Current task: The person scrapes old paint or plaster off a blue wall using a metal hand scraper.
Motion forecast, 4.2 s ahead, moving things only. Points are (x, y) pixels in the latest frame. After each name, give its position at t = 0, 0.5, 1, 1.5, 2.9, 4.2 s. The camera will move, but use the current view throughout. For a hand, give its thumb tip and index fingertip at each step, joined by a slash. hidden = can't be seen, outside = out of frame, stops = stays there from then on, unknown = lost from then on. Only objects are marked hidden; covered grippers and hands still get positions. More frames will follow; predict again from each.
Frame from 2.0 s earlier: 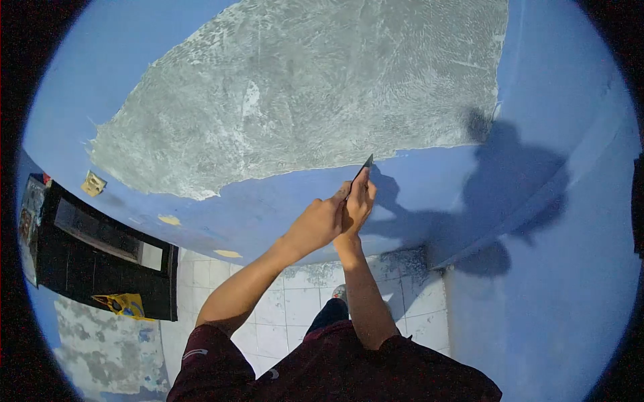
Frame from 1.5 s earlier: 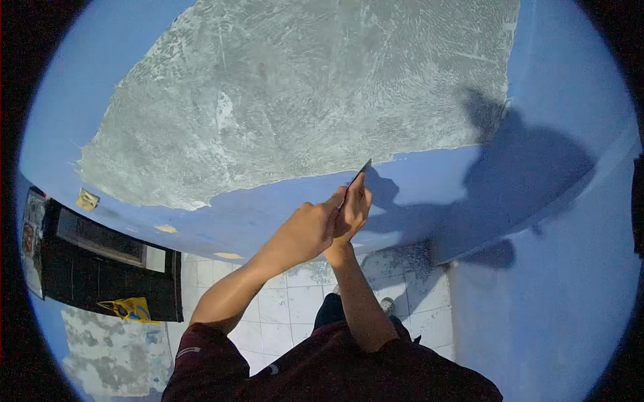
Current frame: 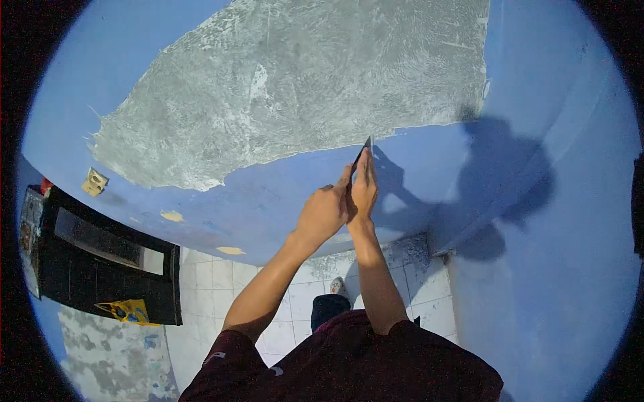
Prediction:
metal hand scraper with black handle: (353, 169) (353, 160) (354, 158) (363, 153) (358, 153) (357, 157)
left hand: (346, 198)/(347, 166) (347, 196)/(347, 158) (350, 194)/(349, 157) (353, 189)/(354, 156) (349, 181)/(352, 153) (346, 171)/(355, 146)
right hand: (347, 170)/(368, 148) (345, 163)/(367, 145) (349, 160)/(371, 147) (352, 161)/(370, 148) (343, 164)/(369, 146) (347, 157)/(370, 144)

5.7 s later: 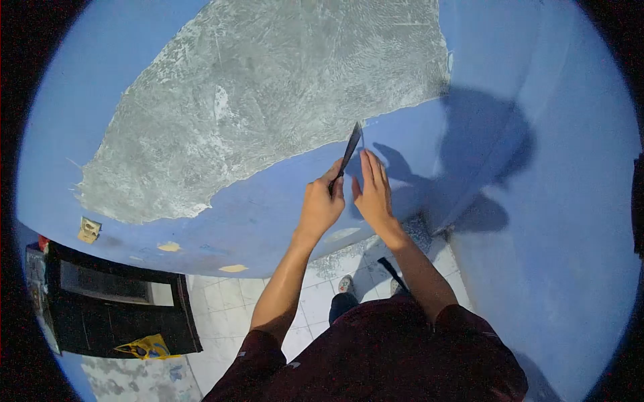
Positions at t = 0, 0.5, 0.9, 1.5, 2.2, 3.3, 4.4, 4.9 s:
metal hand scraper with black handle: (344, 162) (343, 155) (350, 150) stops
left hand: (337, 181)/(340, 161) (339, 177)/(339, 153) (344, 186)/(342, 149) (349, 190)/(342, 149) (343, 187)/(336, 149) (349, 187)/(339, 153) (348, 183)/(341, 152) (352, 180)/(345, 150)
right hand: (356, 178)/(364, 152) (341, 151)/(354, 129) (342, 150)/(360, 128) (343, 154)/(356, 133) (340, 151)/(354, 131) (342, 155)/(354, 135) (347, 153)/(358, 133) (349, 154)/(362, 132)

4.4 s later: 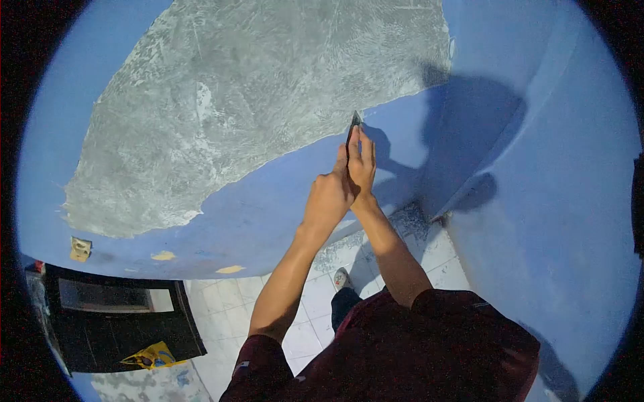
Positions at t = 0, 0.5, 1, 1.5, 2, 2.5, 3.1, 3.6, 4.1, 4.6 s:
metal hand scraper with black handle: (347, 150) (348, 147) (348, 140) (347, 138) (347, 143) (348, 135) (347, 145) (347, 140) (352, 135) (347, 140)
left hand: (348, 180)/(339, 146) (352, 177)/(343, 144) (348, 172)/(341, 140) (349, 171)/(342, 137) (353, 174)/(345, 139) (345, 167)/(343, 130) (348, 176)/(343, 145) (345, 172)/(342, 139) (340, 172)/(345, 136) (339, 172)/(340, 142)

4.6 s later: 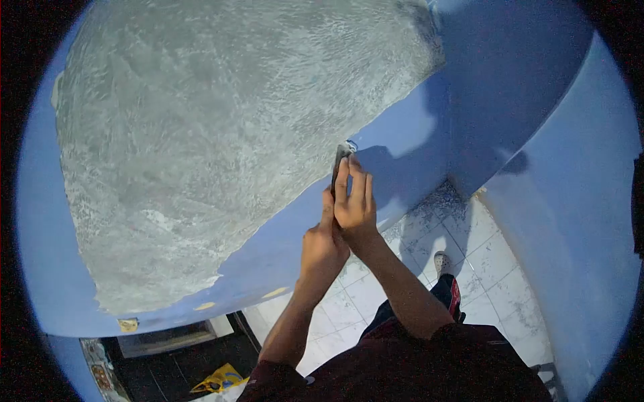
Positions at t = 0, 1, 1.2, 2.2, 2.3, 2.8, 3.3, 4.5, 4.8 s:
metal hand scraper with black handle: (334, 185) (341, 197) (336, 194) (340, 191) (340, 188) (341, 189) (338, 185) (347, 192) (351, 195)
left hand: (335, 224)/(327, 188) (342, 244)/(331, 201) (341, 248)/(325, 201) (347, 243)/(329, 197) (345, 243)/(329, 196) (345, 243)/(328, 193) (340, 241)/(330, 191) (346, 224)/(334, 198) (350, 218)/(348, 211)
right hand: (337, 181)/(350, 154) (338, 192)/(348, 159) (332, 194)/(345, 160) (339, 189)/(346, 157) (337, 190)/(344, 157) (338, 189)/(345, 157) (338, 188)/(347, 156) (366, 200)/(358, 176) (425, 231)/(426, 220)

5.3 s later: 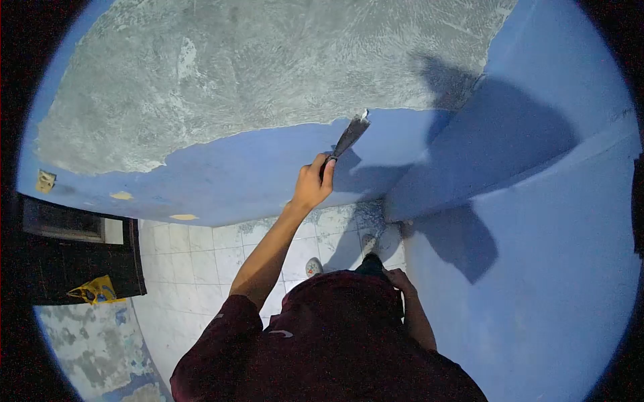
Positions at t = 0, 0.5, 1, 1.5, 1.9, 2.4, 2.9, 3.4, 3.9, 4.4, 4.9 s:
metal hand scraper with black handle: (339, 150) (345, 148) (345, 161) (318, 152) (326, 143) (330, 147) (331, 147) (332, 145) (337, 145) (323, 145) (323, 149)
left hand: (332, 162)/(330, 162) (340, 158)/(339, 156) (339, 176)/(337, 174) (306, 179)/(309, 154) (310, 175)/(321, 143) (311, 175)/(324, 146) (314, 177)/(326, 148) (316, 180)/(329, 144) (314, 183)/(328, 146) (306, 183)/(318, 148) (310, 183)/(320, 150)
right hand: (381, 270)/(385, 277) (381, 269)/(384, 276) (367, 236)/(373, 225) (364, 265)/(367, 259) (369, 280)/(366, 274) outside outside outside outside outside (186, 367)/(193, 311)

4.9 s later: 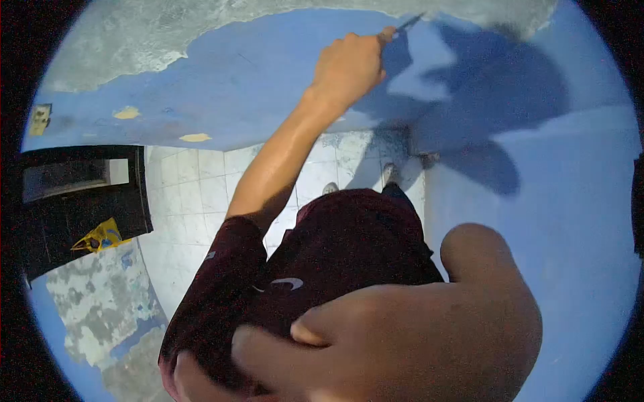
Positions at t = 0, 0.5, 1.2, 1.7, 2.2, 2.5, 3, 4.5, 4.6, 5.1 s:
metal hand scraper with black handle: (393, 33) (392, 30) (399, 24) (411, 24) (406, 32) (410, 30) (415, 24) (425, 13) stops
left hand: (373, 67)/(388, 34) (369, 56)/(385, 29) (381, 41)/(395, 24) (384, 53)/(399, 21) (392, 53)/(402, 33) (399, 49)/(409, 30) (399, 50)/(405, 27) (416, 40)/(430, 13) (413, 47)/(427, 16) (420, 30)/(431, 18)
right hand: (212, 292)/(243, 149) (230, 377)/(132, 296) (276, 352)/(233, 249) (455, 187)/(444, 141) (396, 207)/(415, 175) (424, 209)/(448, 180) (420, 80)/(417, 55) (404, 14)/(433, 15) (406, 16)/(433, 16) (416, 13)/(433, 12)

